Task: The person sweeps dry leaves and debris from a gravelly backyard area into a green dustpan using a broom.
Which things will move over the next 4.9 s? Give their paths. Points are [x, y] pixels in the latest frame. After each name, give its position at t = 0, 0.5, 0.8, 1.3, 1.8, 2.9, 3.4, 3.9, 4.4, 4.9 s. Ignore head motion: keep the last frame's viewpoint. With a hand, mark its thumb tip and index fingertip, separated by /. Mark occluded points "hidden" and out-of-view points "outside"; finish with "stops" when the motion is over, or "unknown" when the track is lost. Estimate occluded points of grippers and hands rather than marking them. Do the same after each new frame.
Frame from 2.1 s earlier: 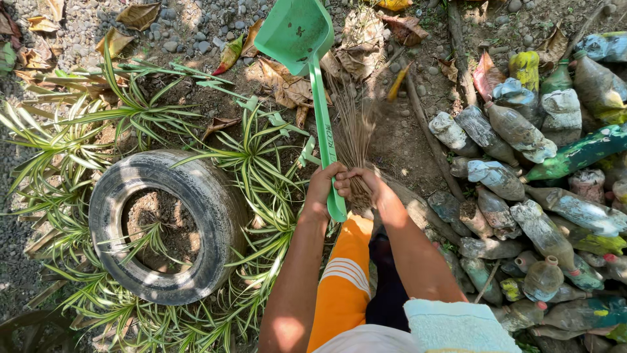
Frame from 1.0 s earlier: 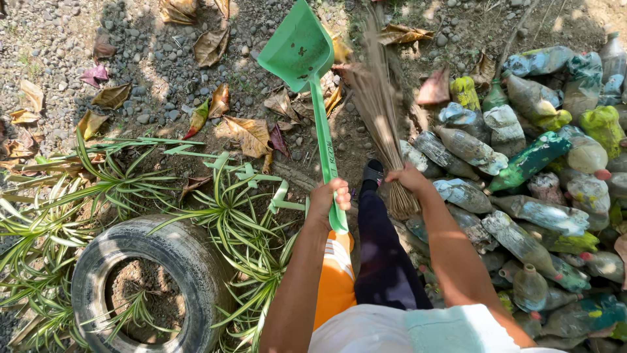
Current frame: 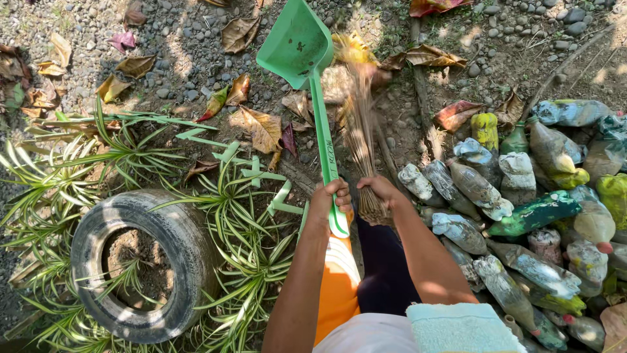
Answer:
green long-handled dustpan: [311, 71] [272, 45] [256, 25] [269, 18] [273, 11] [420, 14] outside outside outside outside
brown stick broom: [362, 142] [330, 145] [353, 136] [338, 142] [321, 142] [440, 132] [441, 133] [448, 125] [482, 111] [432, 96]
large grey-brown dry leaf: [333, 83] [318, 73] [310, 73] [317, 69] [257, 59] [286, 72] stops
left hand: [343, 181]/[341, 183] [311, 154]/[310, 156] [300, 138]/[298, 141] [302, 133]/[300, 134] [297, 133]/[295, 133] [360, 119]/[356, 125] [404, 103]/[398, 106] [447, 98]/[438, 98] [466, 86]/[460, 86] [479, 50]/[473, 45]
right hand: [361, 181]/[362, 182] [330, 181]/[326, 187] [339, 184]/[338, 186] [329, 190]/[327, 195] [320, 197]/[327, 193] [414, 167]/[409, 173] [419, 176]/[416, 180] [425, 170]/[428, 172] [453, 155]/[449, 158] [411, 131]/[408, 137]

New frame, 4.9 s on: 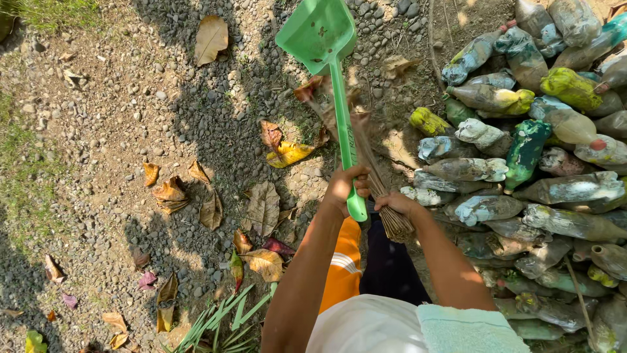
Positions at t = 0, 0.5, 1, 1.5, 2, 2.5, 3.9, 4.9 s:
green long-handled dustpan: [331, 61] [351, 47] outside outside outside outside outside outside
brown stick broom: [367, 167] [342, 139] [438, 80] [448, 45] [477, 33] outside outside outside
curled red leaf: [308, 90] [311, 78] [314, 69] [314, 69] [314, 69] [314, 69] hidden hidden
left hand: [364, 168]/[358, 165] [374, 158]/[367, 156] [401, 112]/[394, 108] [451, 27]/[441, 30] outside outside outside outside
right hand: [377, 205]/[380, 203] [370, 197]/[371, 190] [412, 137]/[418, 141] [436, 102]/[443, 101] [459, 84]/[466, 82] [479, 55]/[492, 49] outside outside

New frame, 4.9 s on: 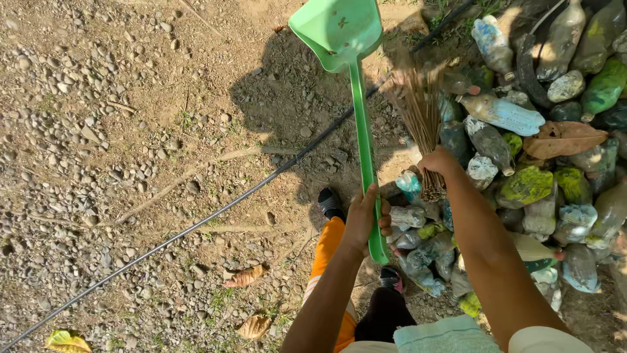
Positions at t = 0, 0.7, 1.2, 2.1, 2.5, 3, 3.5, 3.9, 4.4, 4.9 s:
green long-handled dustpan: [351, 63] outside outside outside outside outside outside outside outside outside
brown stick broom: [424, 127] [362, 113] [440, 41] outside outside outside outside outside outside outside
left hand: [373, 185]/[376, 196] [388, 94]/[388, 109] outside outside outside outside outside outside outside outside
right hand: [421, 167]/[436, 161] [421, 168]/[416, 143] [461, 80]/[461, 60] [449, 62]/[457, 56] outside outside outside outside outside outside

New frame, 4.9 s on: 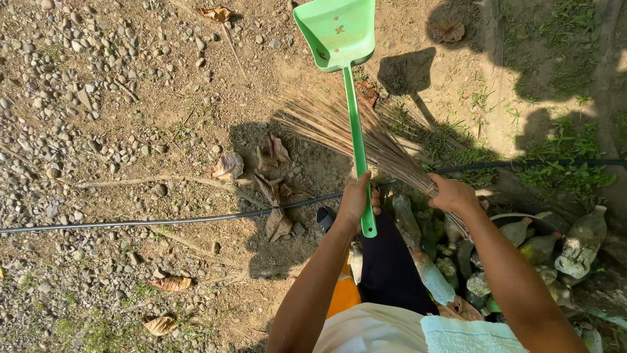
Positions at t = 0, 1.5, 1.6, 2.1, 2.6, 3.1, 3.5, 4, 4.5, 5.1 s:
green long-handled dustpan: [345, 65] outside outside outside outside [277, 38] [263, 18] outside outside outside
brown stick broom: [380, 152] [455, 47] [448, 51] [373, 101] [370, 119] [341, 123] [368, 46] [328, 69] [324, 47] outside
left hand: [367, 171]/[369, 186] [448, 49]/[453, 61] [450, 46]/[456, 56] [451, 37]/[454, 50] [436, 53]/[437, 65] [384, 89]/[393, 99] [369, 78]/[378, 87] [369, 31]/[378, 41] outside outside
right hand: [431, 205]/[432, 175] [503, 77]/[487, 54] [529, 71]/[500, 53] [472, 110]/[456, 103] [436, 123]/[427, 121] [408, 116]/[410, 116] [420, 73]/[415, 42] [416, 54]/[397, 49] [399, 18]/[376, 8] outside

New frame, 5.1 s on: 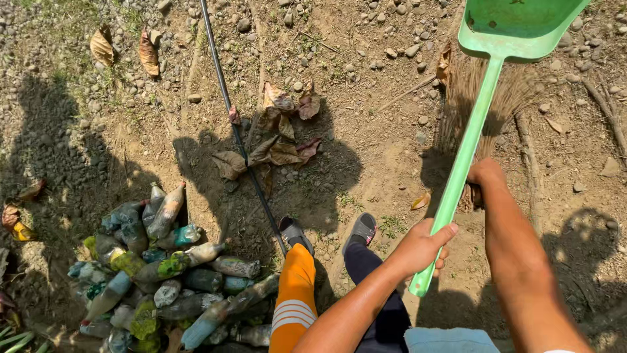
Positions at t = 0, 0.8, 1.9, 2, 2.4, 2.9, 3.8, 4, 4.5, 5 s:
green long-handled dustpan: [498, 57] [244, 87] [127, 114] [117, 118] [82, 135] [29, 138] outside outside outside outside
brown stick broom: [470, 127] [285, 149] [203, 194] [212, 204] [159, 204] [133, 192] [83, 165] [161, 113] [146, 122] [134, 148]
left hand: [455, 226]/[449, 233] [306, 203]/[309, 209] [204, 211]/[224, 230] [197, 213]/[216, 230] [172, 214]/[190, 225] [124, 200]/[137, 209] [60, 181]/[70, 184] [59, 169]/[75, 173] [67, 150]/[75, 155] [61, 140]/[64, 145]
right hand: [462, 171]/[475, 169] [330, 215]/[339, 197] [244, 258]/[252, 246] [229, 249]/[235, 245] [202, 251]/[204, 244] [168, 237]/[171, 235] [145, 185]/[150, 189] [185, 161]/[200, 152] [168, 170]/[191, 162] [135, 188]/[158, 178]

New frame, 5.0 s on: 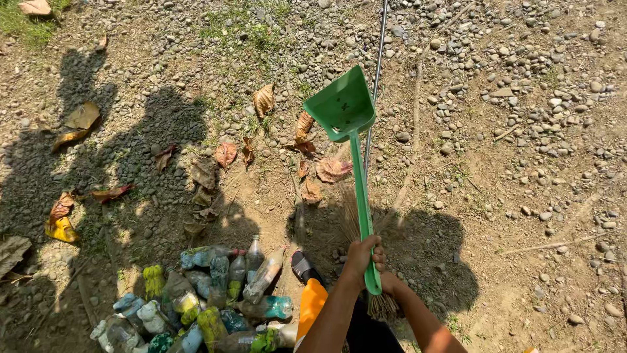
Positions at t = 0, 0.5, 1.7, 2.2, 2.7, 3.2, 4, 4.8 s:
green long-handled dustpan: [351, 131] [356, 119] [297, 166] [288, 179] [287, 185] [285, 179] [277, 173] [288, 186]
brown stick broom: [358, 235] [362, 238] [333, 163] [303, 162] [299, 162] [296, 154] [289, 143] [317, 144]
left hand: [379, 236]/[377, 241] [358, 218]/[359, 232] [324, 180]/[341, 188] [311, 165]/[334, 177] [316, 170]/[333, 170] [320, 155]/[336, 162] [314, 147]/[341, 153] [300, 140]/[343, 142]
right hand: [360, 280]/[364, 270] [351, 254]/[352, 267] [323, 183]/[326, 183] [310, 158]/[323, 143] [273, 191]/[279, 170] [304, 184]/[311, 176] [308, 206]/[310, 163] [330, 149]/[332, 135]

